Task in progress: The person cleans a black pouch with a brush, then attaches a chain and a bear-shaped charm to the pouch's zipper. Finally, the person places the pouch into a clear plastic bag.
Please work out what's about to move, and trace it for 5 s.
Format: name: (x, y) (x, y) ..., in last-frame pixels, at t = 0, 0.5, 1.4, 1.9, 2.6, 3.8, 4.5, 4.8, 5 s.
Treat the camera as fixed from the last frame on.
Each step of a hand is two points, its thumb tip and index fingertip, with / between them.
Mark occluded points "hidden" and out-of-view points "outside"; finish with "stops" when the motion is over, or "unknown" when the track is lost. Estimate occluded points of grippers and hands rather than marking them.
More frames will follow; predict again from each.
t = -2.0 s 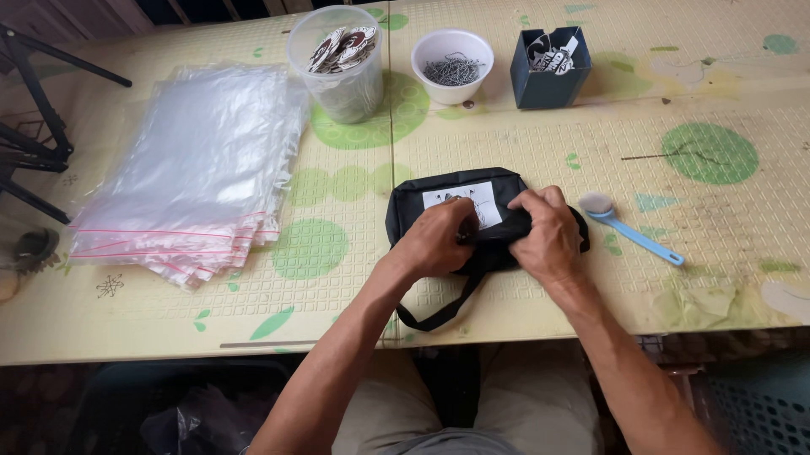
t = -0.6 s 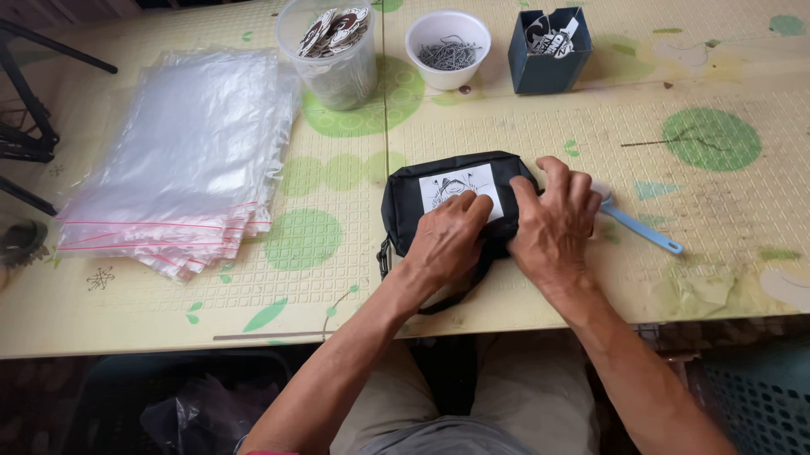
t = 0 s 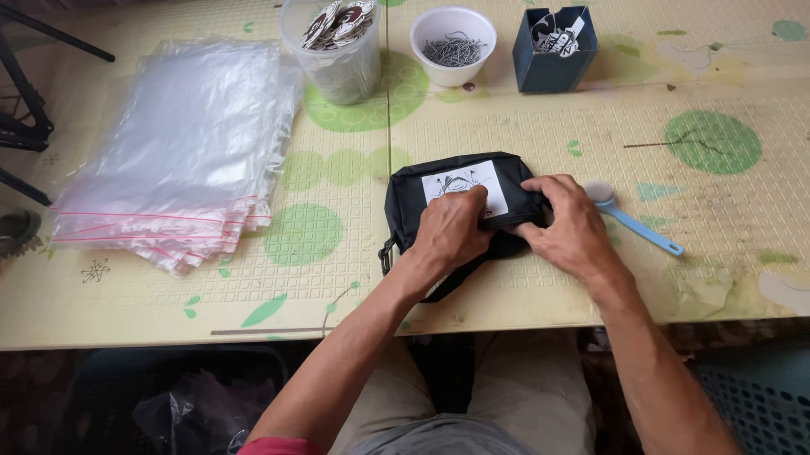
black pouch with white printed patch: (461, 209) (462, 206) (453, 222) (465, 199) stops
left hand: (482, 229)/(475, 216) (485, 247)/(491, 225) (422, 234)/(433, 229) (437, 231)/(452, 226) (438, 250)/(441, 245) (472, 254)/(475, 235) (480, 236)/(470, 231) stops
right hand: (526, 227)/(525, 185) (531, 199)/(539, 186) (464, 260)/(442, 260) (482, 251)/(475, 235) (443, 264)/(461, 256) (542, 220)/(554, 188) (511, 217)/(526, 193) (505, 229)/(525, 198) (511, 229)/(527, 198)

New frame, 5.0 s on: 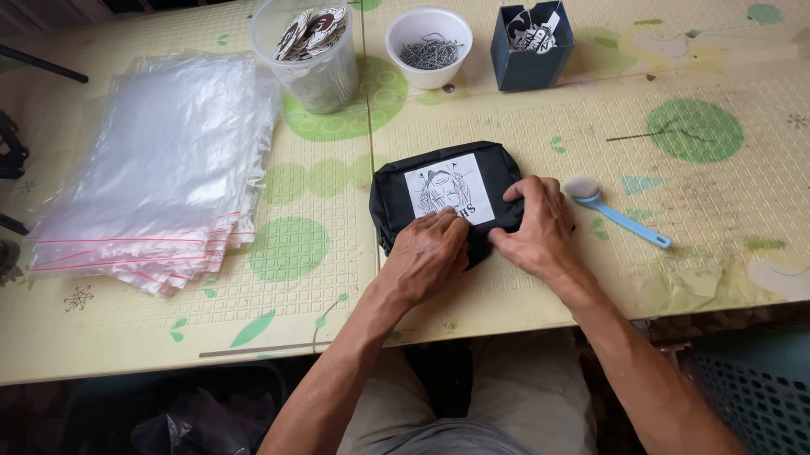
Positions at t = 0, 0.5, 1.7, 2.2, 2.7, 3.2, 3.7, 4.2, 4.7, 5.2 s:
left hand: (465, 247)/(457, 242) (468, 245)/(458, 241) (468, 245)/(456, 249) (463, 242)/(456, 247) (461, 249)/(458, 249) (458, 244)/(461, 243) (463, 242)/(460, 239) (463, 241)/(460, 239) (446, 252)/(447, 245) (446, 214)/(443, 200)
right hand: (497, 231)/(511, 199) (491, 227)/(512, 196) (502, 231)/(495, 179) (503, 204)/(503, 176) (513, 235)/(519, 186) (533, 231)/(516, 190) (492, 244)/(497, 236) (478, 249)/(487, 246) (525, 244)/(530, 246) (509, 199)/(506, 182)

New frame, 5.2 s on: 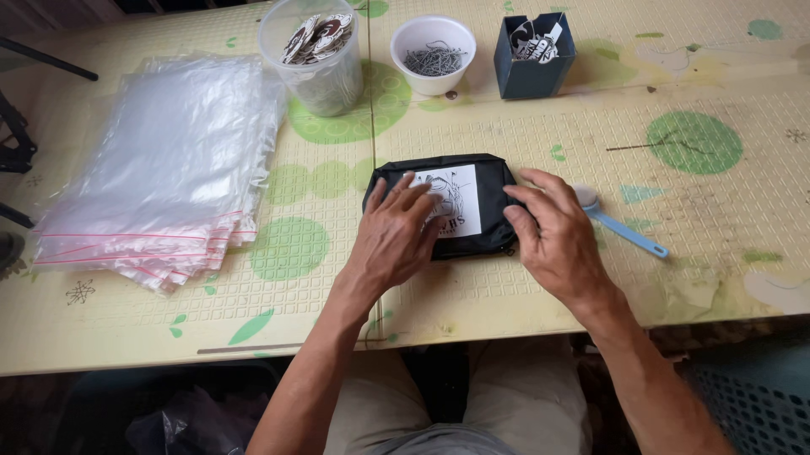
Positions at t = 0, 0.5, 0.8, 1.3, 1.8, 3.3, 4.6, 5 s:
black pouch with white printed patch: (442, 206) (438, 208) (433, 206) stops
small metal ball chain: hidden hidden hidden hidden hidden (461, 118) (456, 135) (450, 154)
left hand: (445, 218)/(443, 204) (378, 191)/(382, 172) (435, 171)/(424, 144) (468, 154)/(464, 114) (493, 169)/(483, 127) (456, 135)/(446, 122) (452, 125)/(430, 105) (430, 116)/(409, 105)
right hand: (508, 204)/(505, 188) (459, 196)/(464, 165) (459, 200)/(460, 169) (489, 166)/(478, 167) (425, 49)/(424, 42) (457, 122)/(463, 103) (450, 132)/(458, 128) (446, 140)/(455, 141)

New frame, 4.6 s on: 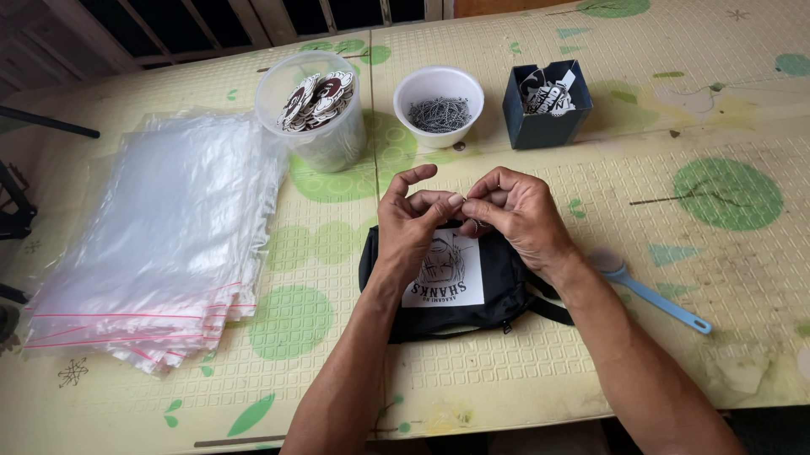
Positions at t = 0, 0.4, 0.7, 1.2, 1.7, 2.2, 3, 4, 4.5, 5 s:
small metal ball chain: (466, 205) (460, 224) (457, 224) (448, 220) (453, 217) (449, 210) (470, 229) (474, 234) (448, 225) (448, 222)
left hand: (462, 196)/(437, 171) (437, 185)/(414, 169) (435, 185)/(408, 164) (433, 185)/(401, 162) (445, 190)/(411, 163) (446, 191)/(409, 161) (436, 190)/(413, 162) (445, 206)/(428, 179) (445, 214)/(428, 190) (447, 216)/(428, 199)
right hand: (460, 204)/(468, 198) (456, 212)/(466, 211) (453, 217)/(463, 214) (453, 219)/(461, 219) (448, 203)/(447, 192) (447, 204)/(451, 198) (453, 212)/(455, 209) (450, 223)/(452, 216) (452, 224)/(446, 216) (438, 233)/(439, 206)

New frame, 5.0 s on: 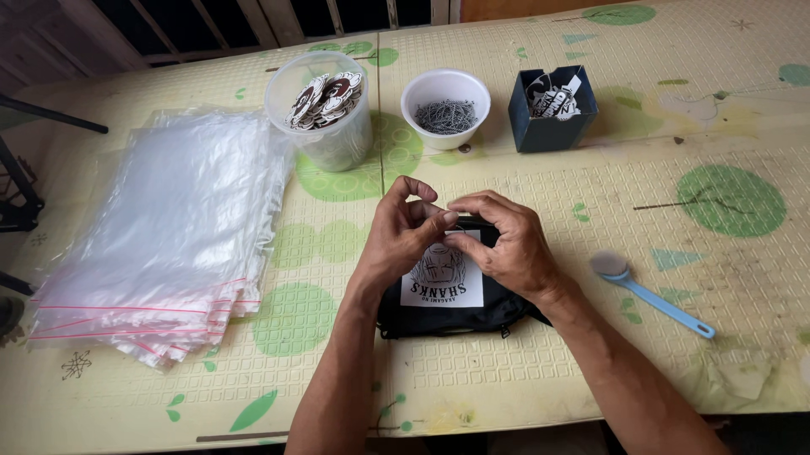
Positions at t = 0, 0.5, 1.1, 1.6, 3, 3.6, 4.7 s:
small metal ball chain: (454, 222) (457, 221) (496, 271) (486, 279) (498, 290) (493, 290) (498, 296)
left hand: (453, 216)/(434, 200) (456, 212)/(433, 199) (494, 270)/(474, 241) (485, 270)/(476, 259) (485, 277)/(476, 266) (488, 279)/(475, 271) (490, 288)/(479, 288)
right hand: (444, 233)/(446, 206) (459, 219)/(453, 217) (500, 273)/(495, 279) (493, 284)/(491, 281) (503, 293)/(503, 299) (498, 299)/(496, 303) (504, 302)/(504, 305)

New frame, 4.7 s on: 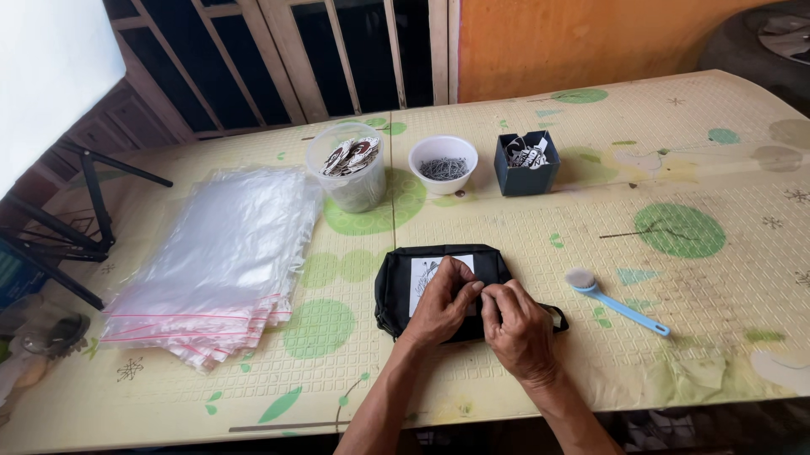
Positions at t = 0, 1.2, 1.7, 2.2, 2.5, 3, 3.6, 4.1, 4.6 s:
small metal ball chain: (483, 288) (556, 326) (537, 346) (526, 343) (518, 342) (508, 342) (506, 342) (498, 333) (495, 328)
left hand: (477, 283)/(469, 284) (489, 303)/(484, 288) (486, 334)/(481, 331) (493, 330)/(489, 315) (488, 333)/(483, 316) (484, 330)/(480, 314) (485, 335)/(479, 311) (484, 330)/(486, 318) (478, 322)/(478, 316)
right hand: (488, 292)/(488, 294) (545, 316)/(543, 322) (525, 337)/(527, 343) (513, 336)/(516, 339) (507, 336)/(510, 341) (501, 337)/(503, 342) (497, 338)/(501, 341) (493, 335)/(497, 331) (487, 329)/(491, 323)

